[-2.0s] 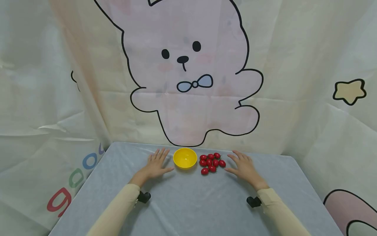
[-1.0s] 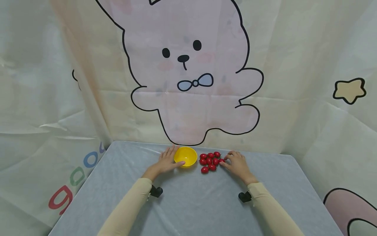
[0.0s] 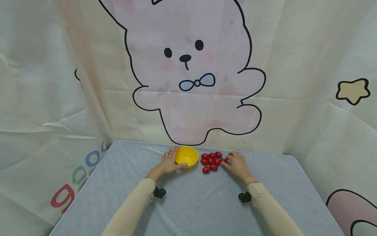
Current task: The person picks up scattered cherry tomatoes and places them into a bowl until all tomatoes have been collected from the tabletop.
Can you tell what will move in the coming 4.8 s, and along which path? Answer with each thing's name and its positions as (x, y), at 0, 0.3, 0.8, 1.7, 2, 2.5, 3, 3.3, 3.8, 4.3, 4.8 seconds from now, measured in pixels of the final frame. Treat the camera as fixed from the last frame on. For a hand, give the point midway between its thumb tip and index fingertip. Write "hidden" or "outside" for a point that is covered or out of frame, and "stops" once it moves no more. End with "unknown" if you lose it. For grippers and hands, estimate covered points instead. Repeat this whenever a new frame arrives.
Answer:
red cherry tomato: (223, 161) (224, 160) (224, 156) (210, 151) (204, 149) (194, 151) (190, 154) (188, 154) stops
right hand: (226, 164) (226, 162) (226, 159) (212, 152) (206, 151) (196, 153) (191, 154) stops

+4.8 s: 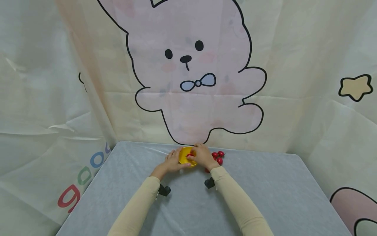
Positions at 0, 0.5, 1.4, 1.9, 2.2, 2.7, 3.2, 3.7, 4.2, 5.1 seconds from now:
red cherry tomato: (221, 154) (221, 154) (221, 154) (221, 154) (221, 154) (221, 154) (222, 153) (221, 154) (222, 150) (213, 148)
right hand: (191, 156) (193, 150) (218, 148) (223, 150) (225, 152) (224, 153) (225, 155) (225, 156) (226, 153) (216, 150)

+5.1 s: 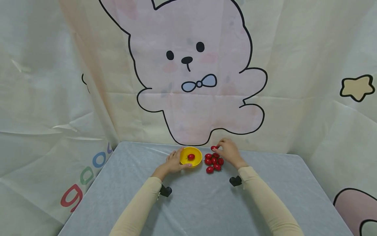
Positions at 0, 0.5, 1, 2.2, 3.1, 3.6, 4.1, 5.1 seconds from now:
red cherry tomato: (214, 148) (207, 148) (199, 150) (194, 157) (194, 158) (193, 162) stops
right hand: (218, 151) (209, 150) (201, 152) (196, 159) (197, 160) (197, 160) (199, 154) (219, 152)

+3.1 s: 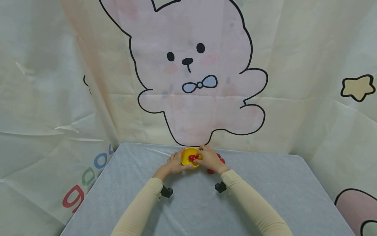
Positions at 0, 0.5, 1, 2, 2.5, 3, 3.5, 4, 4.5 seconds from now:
right hand: (197, 161) (197, 160) (200, 155) (220, 153) (224, 159) (224, 162) stops

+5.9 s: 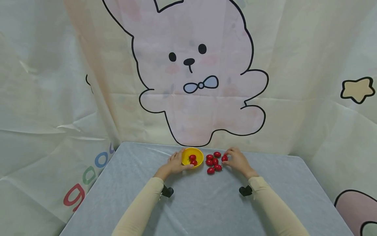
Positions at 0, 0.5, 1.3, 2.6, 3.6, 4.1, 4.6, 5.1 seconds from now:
red cherry tomato: (224, 159) (221, 155) (207, 151) (198, 154) (196, 161) stops
right hand: (226, 160) (222, 157) (207, 153) (199, 156) (199, 157) (200, 156) (206, 152) (217, 153)

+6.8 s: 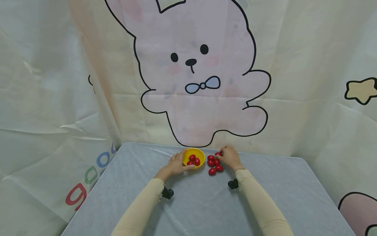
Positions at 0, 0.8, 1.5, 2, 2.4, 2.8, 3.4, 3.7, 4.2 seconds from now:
red cherry tomato: (219, 154) (220, 151) (217, 149) (212, 148) (206, 148) (202, 149) (198, 152) (197, 152) (197, 156)
right hand: (222, 157) (223, 154) (220, 151) (214, 151) (208, 150) (204, 151) (200, 154) stops

